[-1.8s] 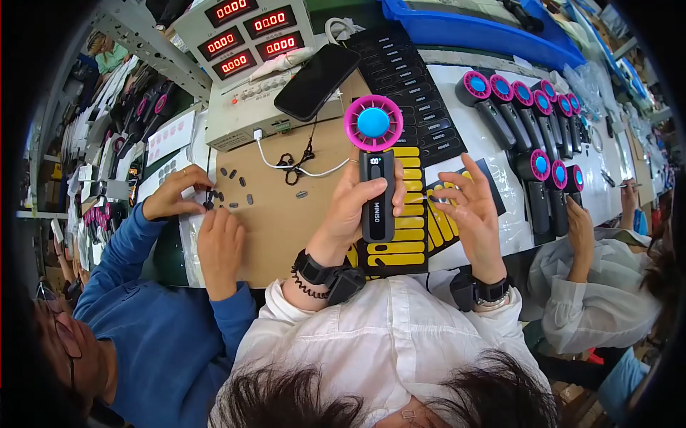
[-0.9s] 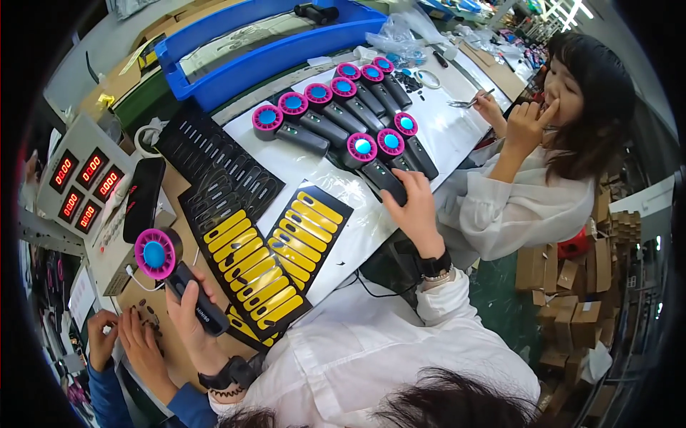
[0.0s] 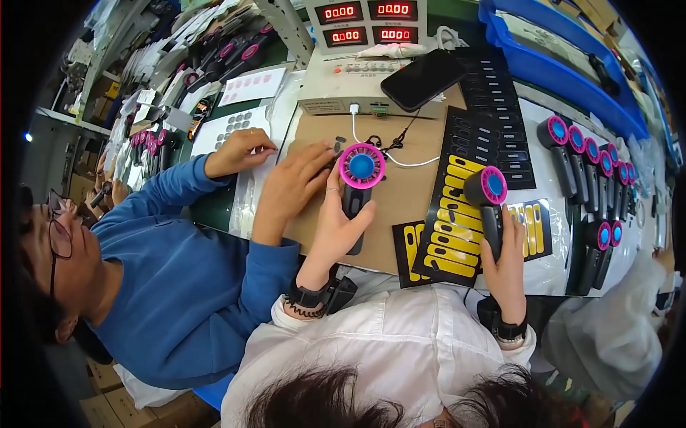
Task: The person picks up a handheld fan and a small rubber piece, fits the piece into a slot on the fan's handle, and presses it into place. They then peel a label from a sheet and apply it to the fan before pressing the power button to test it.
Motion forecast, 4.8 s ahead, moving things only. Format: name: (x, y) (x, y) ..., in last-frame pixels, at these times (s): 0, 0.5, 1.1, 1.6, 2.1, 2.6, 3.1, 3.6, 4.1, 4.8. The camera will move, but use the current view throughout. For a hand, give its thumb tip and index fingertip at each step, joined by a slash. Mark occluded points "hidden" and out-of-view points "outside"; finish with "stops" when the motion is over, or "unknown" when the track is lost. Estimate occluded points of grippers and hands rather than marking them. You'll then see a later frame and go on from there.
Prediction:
pink and grey handheld fan: (357, 193) (302, 179) (280, 162) stops
pile of small grey rubber pieces: (336, 148) (336, 148) (336, 148) (330, 161) (367, 160) (426, 174) (411, 180) (403, 177) (414, 181) (412, 175)
left hand: (367, 201)/(340, 159) (318, 184)/(290, 154) (289, 170)/(274, 151) (346, 187)/(314, 151) (374, 176)/(368, 144) (424, 181)/(432, 160) (387, 189)/(383, 170) (398, 195)/(393, 176) (406, 202)/(401, 181) (485, 235)/(474, 206)
right hand: (490, 243)/(505, 206) (493, 236)/(511, 195) (369, 227)/(358, 187) (351, 202)/(342, 160) (390, 152)/(390, 121) (460, 142)/(441, 112) (424, 196)/(420, 187) (413, 194)/(409, 186) (432, 191)/(429, 182) (508, 225)/(504, 212)

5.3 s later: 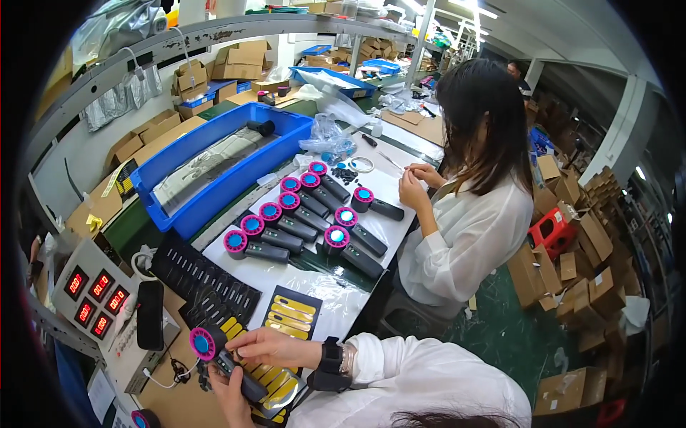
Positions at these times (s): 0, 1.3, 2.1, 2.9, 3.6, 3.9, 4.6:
pink and grey handheld fan: (223, 362) (216, 371) (213, 367) (203, 367) (216, 366) (222, 364) (223, 362)
small grey oval rubber piece: hidden (246, 372) (242, 367) (246, 366) (257, 372) (260, 374) (238, 360)
left hand: (237, 368)/(217, 351) (245, 379)/(215, 360) (237, 370)/(206, 355) (229, 381)/(202, 361) (241, 380)/(215, 359) (245, 378)/(220, 357) (245, 378)/(222, 357)
right hand: (242, 348)/(228, 345) (254, 368)/(244, 364) (251, 365)/(239, 359) (247, 364)/(238, 359) (260, 374)/(256, 369) (265, 375)/(263, 375) (249, 358)/(240, 357)

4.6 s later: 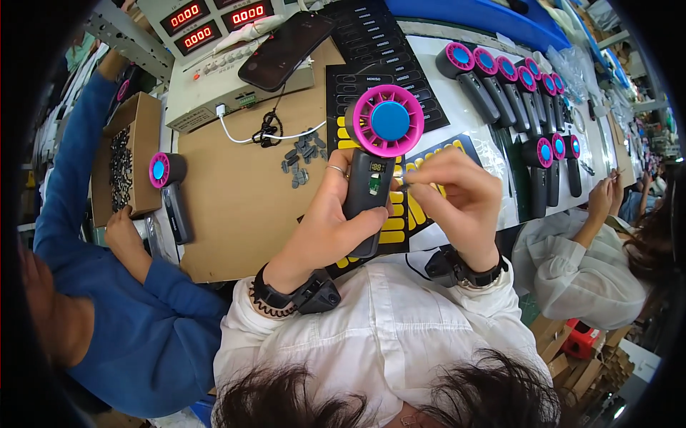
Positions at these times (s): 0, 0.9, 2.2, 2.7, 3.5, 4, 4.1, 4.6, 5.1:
pink and grey handheld fan: (376, 165) (372, 156) (299, 162) (308, 161) (302, 159) (314, 153) (337, 147) (341, 149) (343, 153)
small grey oval rubber piece: (403, 179) (375, 174) (302, 182) (308, 180) (305, 178) hidden hidden hidden hidden
left hand: (387, 205)/(375, 155) (374, 194)/(364, 150) (303, 190)/(303, 152) (310, 190)/(309, 152) (307, 193)/(306, 156) (319, 176)/(314, 152) (336, 166)/(336, 147) (333, 162)/(338, 140) (339, 163)/(344, 150)
right hand: (418, 188)/(413, 179) (388, 179)/(378, 159) (295, 89)/(281, 68) (302, 74)/(292, 63) (310, 46)/(301, 30) (339, 169)/(347, 99) (339, 165)/(352, 95) (345, 159)/(359, 99) (351, 163)/(363, 107)

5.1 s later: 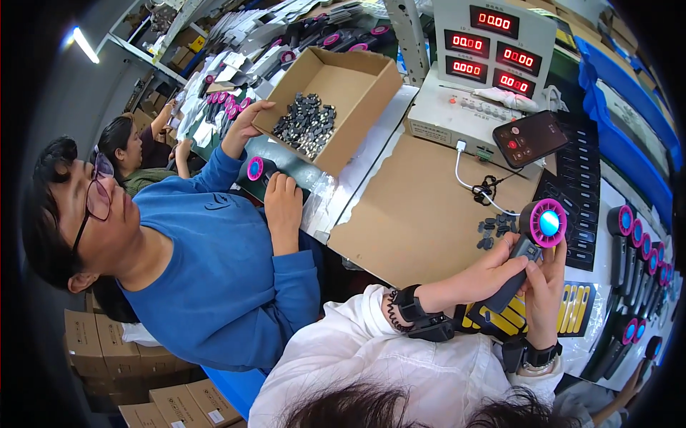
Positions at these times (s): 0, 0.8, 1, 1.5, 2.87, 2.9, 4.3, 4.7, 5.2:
pink and grey handheld fan: (530, 250) (500, 227) (458, 215) (455, 215) (497, 232) (498, 232) (539, 229) stops
small grey oval rubber piece: hidden hidden (455, 227) (452, 229) (492, 244) (493, 245) (535, 238) (538, 240) (542, 241)
black and yellow label sheet: (511, 302) (511, 302) (511, 302) (535, 260) (561, 282) (562, 283) (548, 282) stops
black MINISO label: hidden hidden hidden hidden (581, 241) (581, 241) (581, 241) (581, 241) (559, 252)
left hand: (526, 257)/(530, 248) (497, 237)/(502, 230) (453, 227)/(462, 218) (461, 243)/(459, 219) (495, 272)/(501, 233) (494, 270)/(498, 232) (541, 263)/(540, 229) (544, 265)/(543, 229) (547, 263)/(546, 233)
right hand: (532, 262)/(557, 225) (543, 251)/(557, 217) (551, 254)/(552, 229) (503, 275)/(502, 268) (593, 287)/(609, 261) (595, 288)/(610, 262) (557, 270)/(561, 257) (559, 268)/(564, 259) (568, 263)/(570, 258)

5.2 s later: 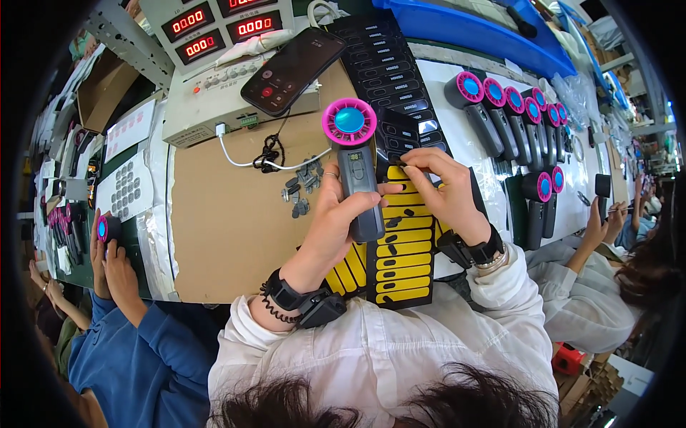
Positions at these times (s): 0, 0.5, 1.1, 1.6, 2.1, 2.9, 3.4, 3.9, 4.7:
pink and grey handheld fan: (354, 159) (349, 163) (362, 170) (363, 174) (367, 174) (365, 168) (358, 172) (351, 167) (337, 163)
small grey oval rubber piece: (358, 171) (354, 174) (367, 182) (367, 185) (370, 184) (367, 182) (361, 186) (355, 180) hidden
black and yellow label sheet: (403, 203) (394, 199) (398, 193) (399, 191) (404, 194) (394, 188) stops
black MINISO label: (401, 162) (393, 162) (395, 169) (395, 168) (404, 164) (406, 199) (410, 218) (421, 202) (366, 195)
left hand: (377, 192)/(362, 158) (374, 194)/(353, 165) (381, 201)/(364, 175) (379, 200)/(363, 176) (381, 197)/(367, 175) (397, 201)/(366, 169) (390, 204)/(360, 172) (351, 174)/(364, 167) (298, 155)/(352, 145)
right hand: (415, 170)/(414, 164) (404, 173)/(403, 168) (400, 177)/(399, 171) (397, 180)/(396, 173) (413, 166)/(412, 164) (414, 205)/(414, 200) (418, 228)/(415, 215) (432, 229)/(430, 210) (379, 222)/(379, 198)

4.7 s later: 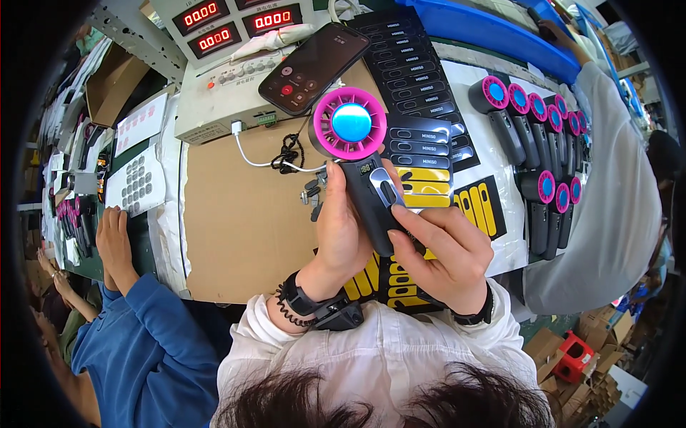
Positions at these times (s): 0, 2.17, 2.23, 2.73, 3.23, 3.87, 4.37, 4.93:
left hand: (320, 159)/(377, 150) (317, 168)/(382, 160) (317, 168)/(382, 160) (319, 166)/(382, 156) (325, 168)/(379, 147) (324, 170)/(381, 146) (351, 173)/(380, 153) (348, 167)/(369, 153)
right hand: (402, 232)/(405, 209) (395, 233)/(396, 210) (395, 232)/(396, 210) (394, 231)/(395, 208) (393, 232)/(394, 209) (394, 232)/(396, 211) (393, 229)/(393, 210) (392, 244)/(387, 212)

